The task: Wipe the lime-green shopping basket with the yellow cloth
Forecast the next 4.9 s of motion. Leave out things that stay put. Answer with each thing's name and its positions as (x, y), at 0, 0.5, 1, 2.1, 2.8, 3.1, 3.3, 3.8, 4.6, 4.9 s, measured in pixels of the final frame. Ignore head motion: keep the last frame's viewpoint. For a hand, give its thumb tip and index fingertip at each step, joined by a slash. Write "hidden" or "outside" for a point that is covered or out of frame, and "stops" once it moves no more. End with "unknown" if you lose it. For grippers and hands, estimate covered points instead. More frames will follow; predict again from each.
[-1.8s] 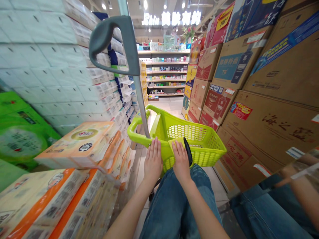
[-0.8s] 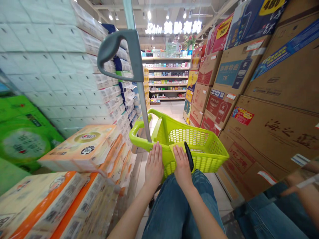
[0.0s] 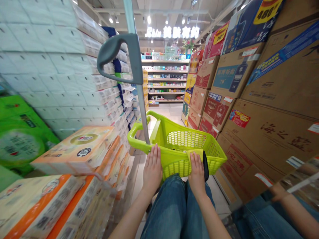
lime-green wheeled shopping basket: (177, 143) (178, 144) (176, 143) (161, 139) (143, 146) (142, 144) (143, 144) (140, 143) stops
yellow cloth with black backing: (198, 159) (172, 151) (199, 157) (202, 157) (186, 161) (183, 160) (186, 159) (167, 158) (178, 161) (170, 158)
left hand: (158, 164)/(159, 148) (156, 163)/(159, 148) (168, 162)/(165, 146) (162, 155)/(169, 145) (153, 165)/(159, 152) (155, 165)/(159, 151) stops
right hand: (194, 171)/(192, 152) (170, 165)/(164, 146) (197, 169)/(191, 151) (200, 168)/(194, 153) (186, 173)/(177, 159) (186, 172)/(176, 158) (190, 175)/(180, 159) (161, 163)/(158, 151) (172, 170)/(169, 153) (166, 168)/(159, 154)

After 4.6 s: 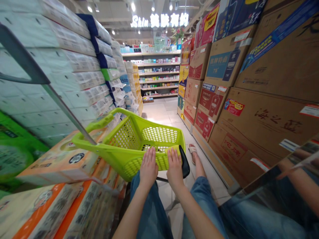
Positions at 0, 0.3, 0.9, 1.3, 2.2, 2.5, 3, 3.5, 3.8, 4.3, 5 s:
yellow cloth with black backing: (176, 155) (168, 153) (174, 155) (173, 154) (173, 155) (187, 155) (167, 155) (186, 156) (169, 154) (184, 156) (174, 156)
right hand: (172, 166)/(167, 149) (165, 164)/(158, 151) (168, 165)/(163, 150) (172, 168)/(164, 153) (171, 168)/(162, 153) (187, 170)/(180, 152) (163, 165)/(156, 151) (185, 170)/(180, 152) (165, 166)/(160, 151) (185, 171)/(177, 153) (172, 169)/(164, 154)

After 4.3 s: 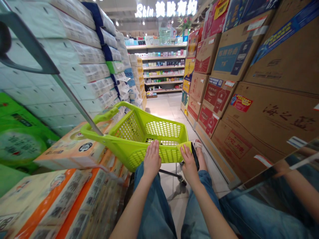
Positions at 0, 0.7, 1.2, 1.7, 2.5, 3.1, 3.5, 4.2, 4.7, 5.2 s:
yellow cloth with black backing: (187, 149) (177, 149) (187, 151) (174, 147) (169, 147) (185, 150) (171, 148) (173, 148) (179, 149) (176, 148)
right hand: (187, 164)/(180, 147) (175, 162)/(167, 147) (184, 162)/(180, 145) (173, 159)/(164, 145) (167, 158)/(160, 144) (182, 163)/(178, 146) (168, 160)/(161, 145) (170, 160)/(165, 145) (178, 162)/(171, 147) (172, 159)/(167, 144)

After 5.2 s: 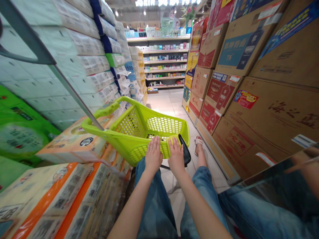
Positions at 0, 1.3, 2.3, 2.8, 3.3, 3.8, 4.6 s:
yellow cloth with black backing: (177, 144) (173, 144) (180, 146) (181, 146) (180, 145) (182, 146) (189, 147)
right hand: (173, 155)/(168, 140) (173, 157)/(164, 142) (178, 159)/(170, 144) (177, 158)/(170, 142) (179, 158)/(170, 143) (178, 158)/(172, 142) (187, 161)/(182, 144)

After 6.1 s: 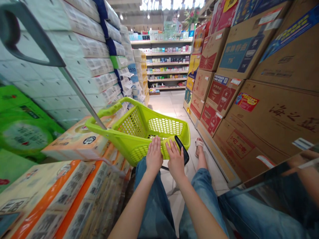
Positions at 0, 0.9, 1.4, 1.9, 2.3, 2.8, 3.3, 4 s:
yellow cloth with black backing: (175, 145) (173, 144) (188, 147) (174, 144) (189, 146) (174, 144) (186, 145) (172, 144)
right hand: (173, 158)/(166, 143) (171, 156)/(163, 142) (188, 161)/(182, 144) (171, 155)/(163, 142) (189, 161)/(182, 145) (171, 155)/(164, 142) (185, 160)/(177, 144) (169, 154)/(162, 142)

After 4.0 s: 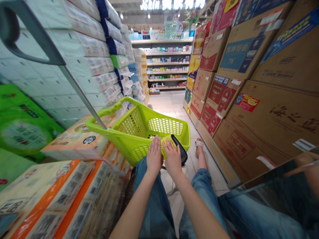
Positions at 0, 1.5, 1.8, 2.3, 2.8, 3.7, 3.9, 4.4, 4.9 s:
yellow cloth with black backing: (173, 144) (186, 146) (184, 147) (180, 145) (188, 148) (186, 147) (189, 147) (174, 144) (186, 146)
right hand: (170, 155)/(162, 142) (186, 159)/(178, 144) (180, 159)/(175, 143) (179, 159)/(170, 145) (187, 161)/(181, 145) (188, 161)/(179, 145) (189, 161)/(182, 145) (171, 156)/(163, 143) (186, 161)/(177, 145)

